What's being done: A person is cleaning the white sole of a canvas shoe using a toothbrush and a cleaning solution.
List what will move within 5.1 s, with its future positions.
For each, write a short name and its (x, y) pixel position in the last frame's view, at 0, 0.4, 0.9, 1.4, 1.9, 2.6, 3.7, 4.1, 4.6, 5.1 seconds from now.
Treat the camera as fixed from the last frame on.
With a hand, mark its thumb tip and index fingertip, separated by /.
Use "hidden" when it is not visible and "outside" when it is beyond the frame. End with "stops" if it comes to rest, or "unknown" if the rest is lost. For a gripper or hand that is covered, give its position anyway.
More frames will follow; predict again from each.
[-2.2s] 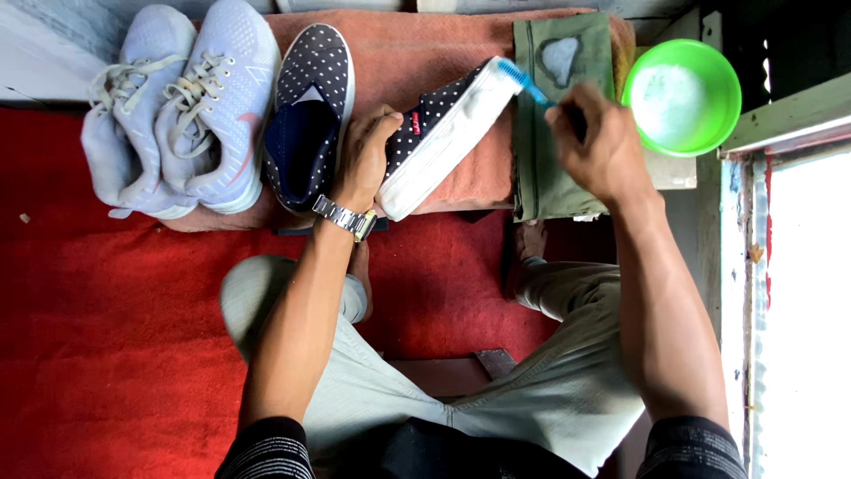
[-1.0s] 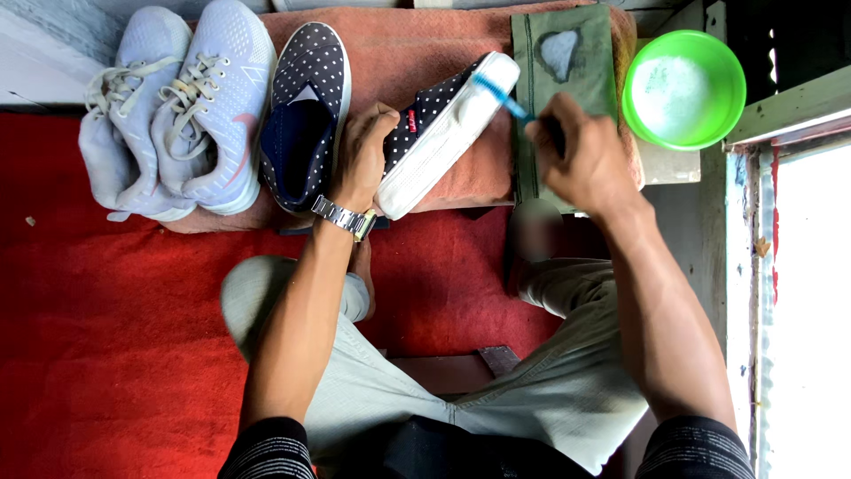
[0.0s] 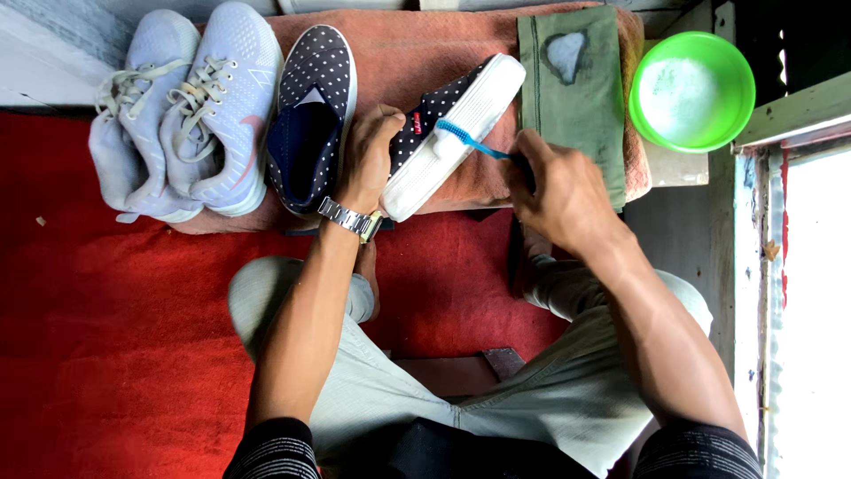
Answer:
blue toothbrush: (487, 150) (489, 152) (493, 137) (513, 123) (510, 123) (518, 115) (482, 155) (480, 160) (517, 123) (531, 105)
right hand: (514, 174)/(522, 166) (511, 177)/(518, 164) (521, 165)/(528, 153) (533, 149)/(544, 142) (530, 145)/(536, 144) (532, 144)/(540, 138) (509, 178)/(514, 168) (507, 178)/(517, 169) (535, 144)/(534, 148) (542, 123)/(544, 125)

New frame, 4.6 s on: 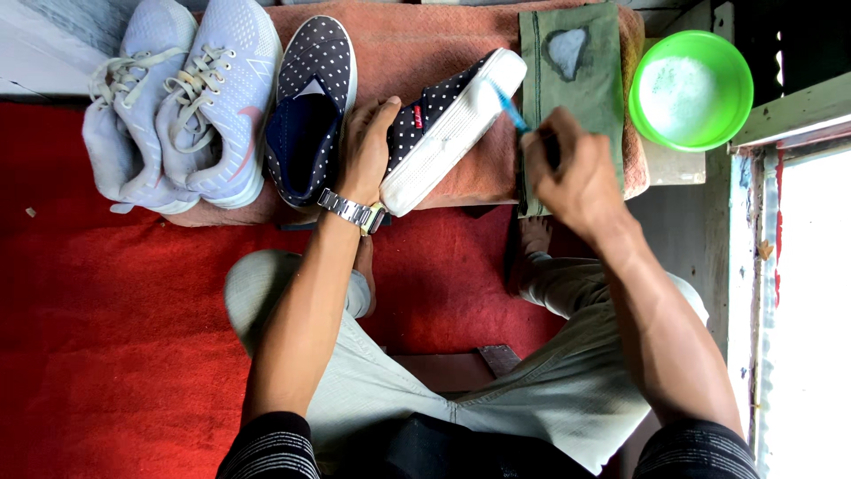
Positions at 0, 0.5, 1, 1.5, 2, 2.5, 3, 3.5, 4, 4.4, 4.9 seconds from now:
navy polka-dot canvas shoe: (445, 129) (445, 128) (445, 128) (445, 127) (445, 128) (442, 124) (442, 127) (443, 127) (437, 122) (433, 114) (434, 113)
blue toothbrush: (517, 120) (531, 101) (552, 77) (548, 80) (519, 107) (523, 86) (542, 70) (538, 70) (539, 71) (521, 74) (480, 113)
left hand: (396, 94)/(400, 117) (398, 93)/(404, 117) (392, 99)/(399, 128) (392, 98)/(404, 109) (407, 101)/(406, 130) (400, 96)/(399, 120) (402, 100)/(387, 132) (404, 101)/(387, 135) (394, 95)/(400, 117) (389, 94)/(407, 97) (399, 91)/(407, 93)
right hand: (535, 141)/(534, 145) (542, 119)/(544, 122) (565, 88)/(558, 110) (562, 91)/(559, 113) (541, 123)/(536, 134) (535, 105)/(525, 119) (563, 91)/(555, 103) (576, 92)/(562, 99) (553, 91)/(547, 96) (528, 98)/(532, 117) (484, 137)/(491, 138)

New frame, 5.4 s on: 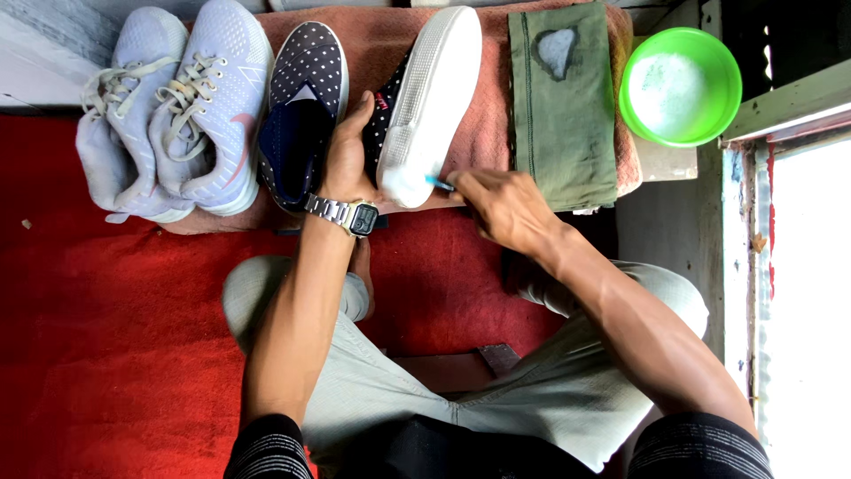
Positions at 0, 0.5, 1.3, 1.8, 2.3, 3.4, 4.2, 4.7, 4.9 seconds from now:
navy polka-dot canvas shoe: (422, 108) (439, 119) stops
blue toothbrush: (439, 184) (511, 101) (459, 174) (532, 109) (595, 63) (582, 92) (580, 102) (608, 103) (613, 86)
left hand: (388, 87)/(401, 88) (395, 98)/(390, 133) stops
right hand: (465, 188)/(458, 192) (534, 120)/(540, 124) (495, 191)/(492, 181) (571, 141)/(545, 137) (604, 77)/(593, 91) (578, 118)/(591, 129) (599, 132)/(600, 126) (628, 131)/(636, 121) (601, 103)/(635, 98)

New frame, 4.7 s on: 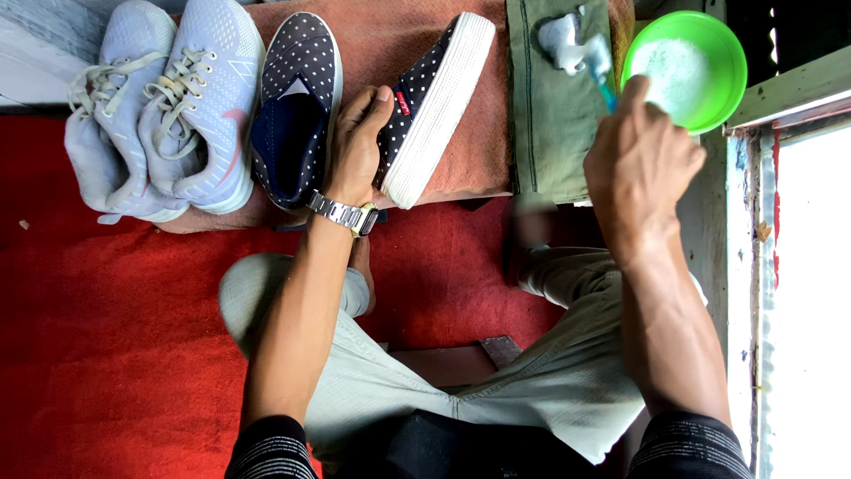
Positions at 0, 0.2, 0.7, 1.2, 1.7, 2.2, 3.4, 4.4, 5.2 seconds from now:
blue toothbrush: (606, 90) (611, 73) (608, 77) (613, 64) (602, 51) (607, 89) (678, 85) (690, 78) (695, 83)
right hand: (628, 119)/(635, 108) (600, 91)/(635, 85) (622, 104)/(636, 114) (622, 92)/(640, 97) (611, 71)/(623, 84) (618, 108)/(641, 113) (707, 108)/(697, 98) (708, 104)/(705, 101) (710, 105)/(707, 95)

